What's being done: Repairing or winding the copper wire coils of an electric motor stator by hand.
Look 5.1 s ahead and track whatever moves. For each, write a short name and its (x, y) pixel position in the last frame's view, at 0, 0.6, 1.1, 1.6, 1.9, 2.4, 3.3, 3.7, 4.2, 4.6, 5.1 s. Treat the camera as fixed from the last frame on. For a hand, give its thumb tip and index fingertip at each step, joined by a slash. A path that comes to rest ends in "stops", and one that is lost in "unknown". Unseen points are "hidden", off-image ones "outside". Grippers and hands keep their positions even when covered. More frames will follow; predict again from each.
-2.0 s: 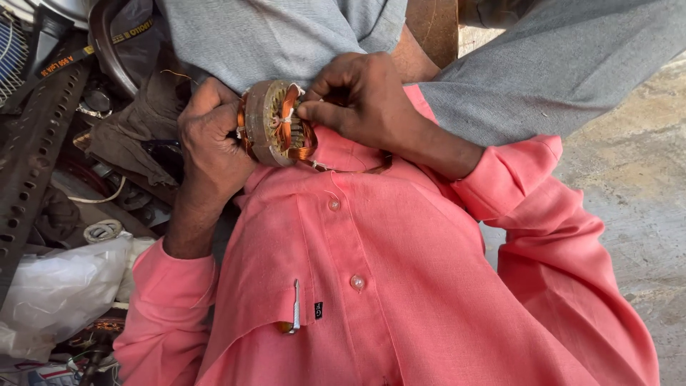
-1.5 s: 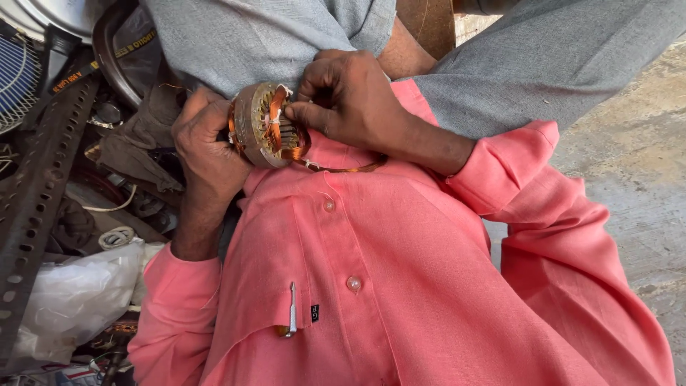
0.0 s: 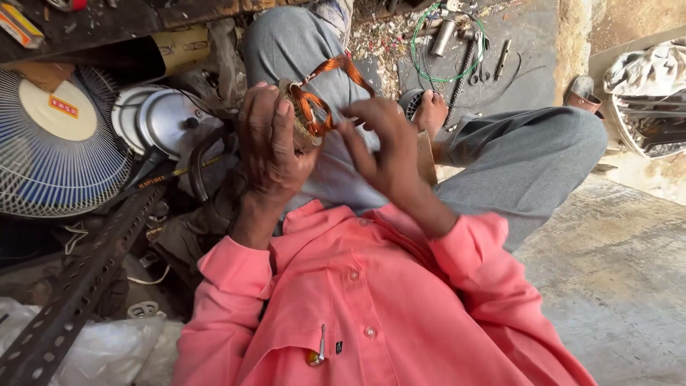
round metal motor stator with copper coils: (302, 114) (309, 113) (317, 98) (321, 102) (325, 105) (416, 108) (458, 134) (452, 126) (450, 128) (447, 130) (478, 129)
left hand: (317, 117)/(281, 103) (321, 119)/(298, 101) (147, 152)/(100, 120) (280, 128)/(266, 97) (286, 98)/(276, 72) (307, 99)/(306, 88) (460, 145)/(469, 125) (405, 160)/(410, 150) (395, 186)/(399, 175) (389, 132)/(392, 117) (482, 169)/(492, 130)
right hand: (339, 129)/(342, 112) (338, 112)/(337, 91) (328, 135)/(350, 96) (329, 136)/(354, 91) (326, 135)/(370, 77) (436, 121)/(449, 82) (458, 145)/(471, 108) (457, 142)/(477, 106) (458, 138)/(479, 107) (469, 137)/(465, 106) (493, 133)/(469, 106)

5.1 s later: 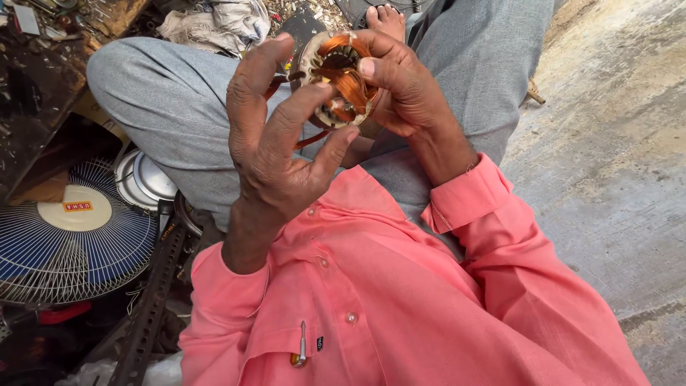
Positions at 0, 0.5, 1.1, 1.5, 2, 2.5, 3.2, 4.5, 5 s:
round metal motor stator with copper coils: (338, 79) (331, 85) (328, 92) (246, 122) (178, 141) (177, 121) (182, 121) (176, 110) (168, 112)
left hand: (357, 130)/(325, 89) (334, 135)/(324, 130) (292, 161)/(281, 143) (245, 197)/(224, 167) (192, 159)/(184, 159) (175, 157)/(166, 150) (193, 166)/(173, 162) (182, 150)/(163, 155) (184, 157)/(160, 151)
right hand: (367, 65)/(334, 42) (358, 77)/(335, 41) (346, 97)/(338, 45) (262, 131)/(236, 81) (192, 162)/(136, 119) (215, 153)/(191, 138) (214, 159)/(188, 140) (216, 141)/(207, 127) (214, 135)/(193, 132)

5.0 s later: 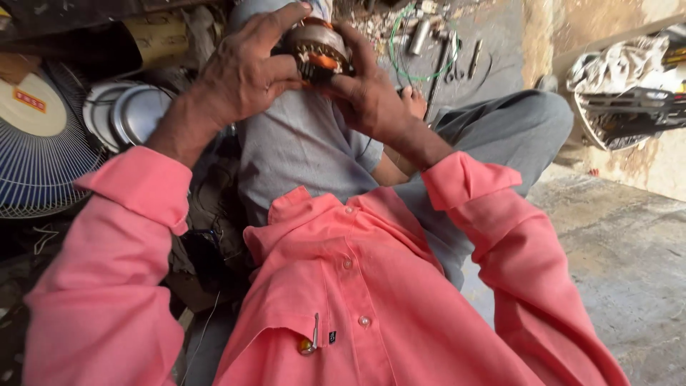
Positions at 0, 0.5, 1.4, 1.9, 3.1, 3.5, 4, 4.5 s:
round metal motor stator with copper coils: (318, 51) (349, 52) (360, 80) (317, 172) (277, 102) (280, 100) (285, 99) (289, 94)
left hand: (304, 89)/(295, 72) (322, 74)/(311, 38) (323, 86)/(339, 72) (294, 147)/(331, 125) (288, 149)/(276, 118) (286, 145)/(278, 120) (288, 135)/(287, 126) (294, 127)/(255, 71)
right hand: (324, 92)/(317, 78) (343, 98)/(345, 83) (460, 169)/(487, 148) (460, 175)/(479, 144) (291, 119)/(287, 65) (310, 137)/(290, 114) (304, 136)/(294, 116) (307, 135)/(301, 114)

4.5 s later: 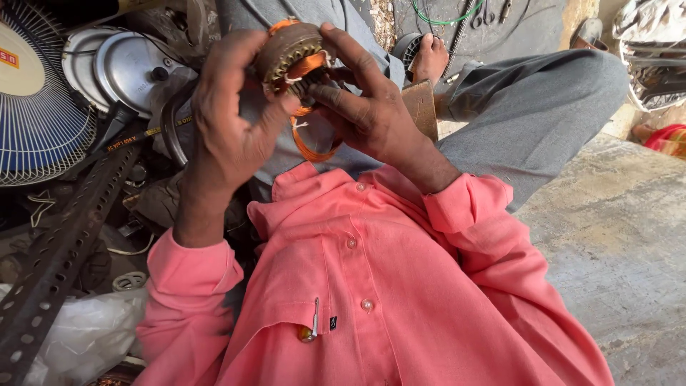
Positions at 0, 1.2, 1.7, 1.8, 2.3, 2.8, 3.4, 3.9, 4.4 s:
round metal motor stator with copper coils: (296, 64) (306, 92) (303, 93) (301, 93) (304, 82) (281, 67) (289, 64) (287, 70) (281, 66)
left hand: (303, 106)/(255, 39) (252, 84)/(242, 72) (261, 78)/(245, 65) (260, 76)/(251, 69) (271, 59)/(275, 46) (274, 51)/(270, 40) (285, 54)/(274, 46) (270, 44)/(269, 44) (270, 48)/(271, 38)
right hand: (317, 110)/(310, 88) (320, 126)/(309, 115) (323, 119)/(311, 114) (324, 118)/(312, 114) (325, 116)/(317, 101) (332, 109)/(310, 89) (326, 110)/(311, 88) (325, 115)/(309, 102) (344, 107)/(342, 82)

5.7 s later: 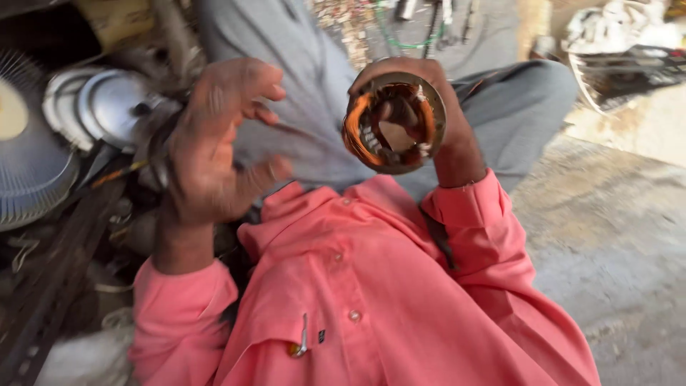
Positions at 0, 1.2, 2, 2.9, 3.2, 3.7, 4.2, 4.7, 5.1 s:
round metal motor stator with copper coils: (394, 122) (391, 152) (401, 177) (411, 192) (404, 179) (386, 129) (388, 115) (407, 108) (414, 106)
left hand: (295, 167)/(277, 81) (392, 198)/(408, 176) (372, 156)/(371, 139) (380, 186)/(380, 158) (383, 236)/(409, 194) (376, 182)/(377, 145) (395, 164)/(394, 69) (403, 131)/(416, 102) (408, 131)/(408, 115)
right hand: (380, 109)/(360, 84) (395, 130)/(371, 105) (388, 181)/(376, 138) (408, 191)/(395, 152) (388, 160)/(350, 129) (432, 161)/(424, 131) (411, 133)/(406, 124) (412, 136)/(409, 123) (417, 134)/(416, 121)

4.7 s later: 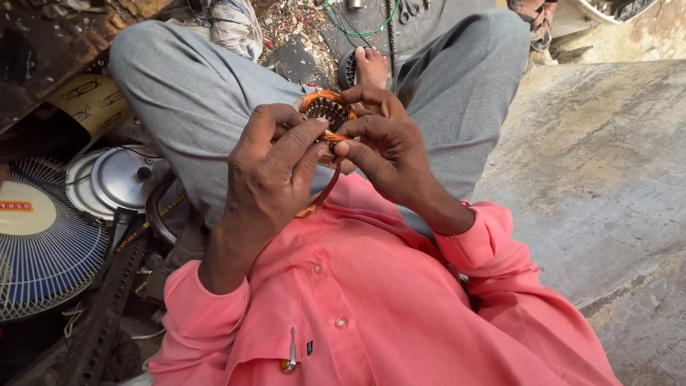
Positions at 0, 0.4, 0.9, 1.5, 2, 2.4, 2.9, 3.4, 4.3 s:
round metal motor stator with copper coils: (324, 123) (334, 117) (343, 116) (342, 115) (341, 117) (341, 118) (336, 120) (337, 121) (322, 140)
left hand: (325, 147)/(321, 119) (334, 143)/(324, 130) (337, 143)/(340, 120) (328, 146)/(331, 130) (322, 139)/(323, 126) (316, 129)/(304, 117) (340, 179)/(335, 152) (305, 145)/(300, 135) (312, 217)/(306, 184)
right hand: (342, 146)/(338, 134) (349, 141)/(346, 129) (354, 139)/(352, 129) (350, 141)/(351, 128) (349, 141)/(349, 129) (352, 140)/(352, 129) (363, 134)/(356, 127) (344, 155)/(346, 145) (349, 156)/(344, 149)

